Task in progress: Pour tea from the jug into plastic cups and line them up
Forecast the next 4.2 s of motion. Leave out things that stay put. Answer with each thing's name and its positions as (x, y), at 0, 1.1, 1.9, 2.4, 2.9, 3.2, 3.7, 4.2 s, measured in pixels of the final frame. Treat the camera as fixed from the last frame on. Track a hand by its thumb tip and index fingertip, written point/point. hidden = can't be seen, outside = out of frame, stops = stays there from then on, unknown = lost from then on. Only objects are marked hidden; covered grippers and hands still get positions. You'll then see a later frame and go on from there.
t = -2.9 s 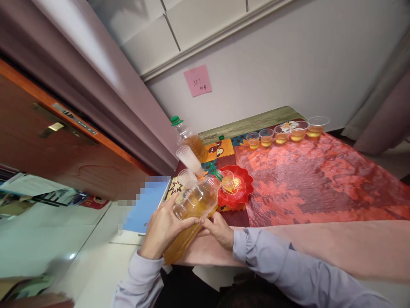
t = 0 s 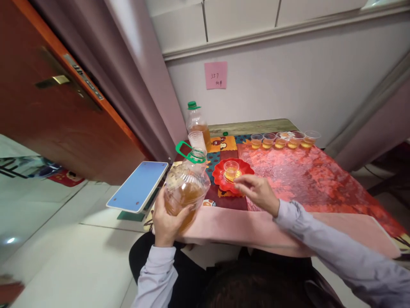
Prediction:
clear plastic cup: (231, 171) (237, 145) (242, 140) stops
left hand: (188, 201)/(166, 186) (189, 198)/(165, 185) (191, 201)/(161, 190) (187, 201)/(160, 190) (188, 201)/(161, 189) (191, 202)/(163, 189) (186, 208)/(159, 195) (185, 210)/(157, 196)
right hand: (233, 186)/(232, 184) (233, 146)/(240, 142) (238, 140)/(246, 138) (254, 129)/(260, 122) (312, 121)/(324, 116) (266, 131)/(266, 126) (198, 166)/(193, 162) (195, 163)/(196, 165)

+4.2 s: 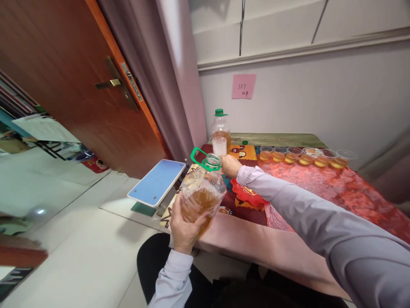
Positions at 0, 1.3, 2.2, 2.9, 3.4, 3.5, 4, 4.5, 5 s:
open tea jug with green handle: (202, 195) (206, 190) (214, 189) (217, 192) (220, 192) (221, 192) (223, 190) stops
left hand: (206, 211)/(180, 193) (213, 205)/(189, 187) (218, 204)/(195, 184) (222, 201)/(205, 179) (224, 198)/(211, 176) (225, 197)/(211, 175) (228, 196)/(214, 174) (228, 195)/(217, 172) (229, 194)/(218, 173)
right hand: (217, 167)/(217, 168) (256, 180)/(261, 161) (233, 200)/(230, 188) (225, 209)/(221, 198) (227, 206)/(220, 199) (227, 205)/(219, 200) (229, 204)/(218, 199) stops

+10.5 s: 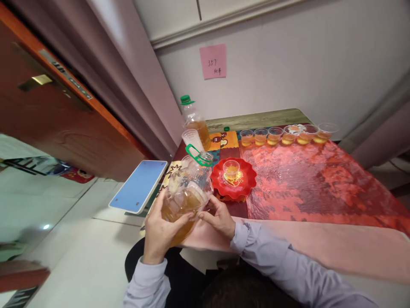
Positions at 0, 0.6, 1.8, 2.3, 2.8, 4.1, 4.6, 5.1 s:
open tea jug with green handle: (186, 197) (181, 200) (174, 202) (173, 202) (172, 203) (178, 203) stops
clear plastic cup: (231, 170) (231, 170) hidden (332, 140) (332, 142) (336, 144) stops
clear plastic cup: hidden hidden hidden hidden hidden hidden (197, 148) (229, 169)
left hand: (191, 211)/(168, 188) (183, 215)/(159, 195) (176, 211)/(154, 193) unknown
right hand: (197, 216)/(198, 201) (222, 207)/(220, 206) unknown

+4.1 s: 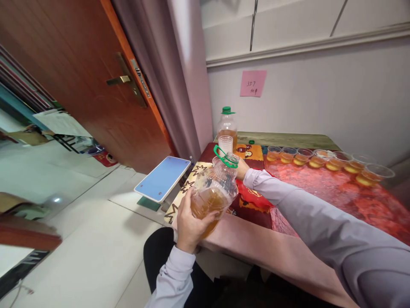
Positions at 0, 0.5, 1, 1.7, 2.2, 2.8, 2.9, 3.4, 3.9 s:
open tea jug with green handle: (213, 193) (212, 193) (211, 193) (216, 193) (221, 193) (224, 193) (225, 193) stops
clear plastic cup: hidden (236, 149) (256, 176) stops
left hand: (216, 210)/(192, 188) (214, 209)/(191, 187) (214, 207)/(191, 186) (218, 205)/(197, 183) (227, 201)/(206, 179) (228, 197)/(212, 175) (229, 197)/(213, 176) (231, 196)/(217, 173) (233, 194)/(222, 171)

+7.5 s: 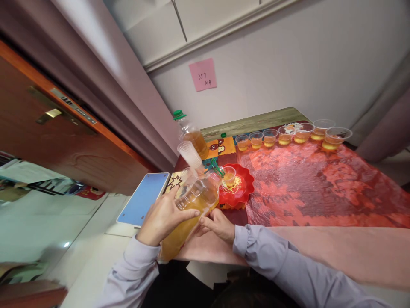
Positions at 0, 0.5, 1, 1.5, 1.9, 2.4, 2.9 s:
open tea jug with green handle: (191, 210) (191, 209) (185, 209) (173, 215) stops
clear plastic cup: (229, 176) (229, 176) (229, 176) (229, 176) (228, 176) (233, 162) (309, 140)
left hand: (197, 209)/(187, 189) (197, 210)/(186, 187) (188, 220)/(168, 196) (176, 231)/(153, 212) (175, 231)/(152, 213) (175, 227)/(152, 210) (175, 223)/(152, 210)
right hand: (198, 221)/(193, 221) (198, 220)/(192, 219) (192, 227)/(197, 210) (223, 196)/(223, 190) (223, 183)/(227, 170) (231, 162)/(240, 155) (301, 138)/(313, 133)

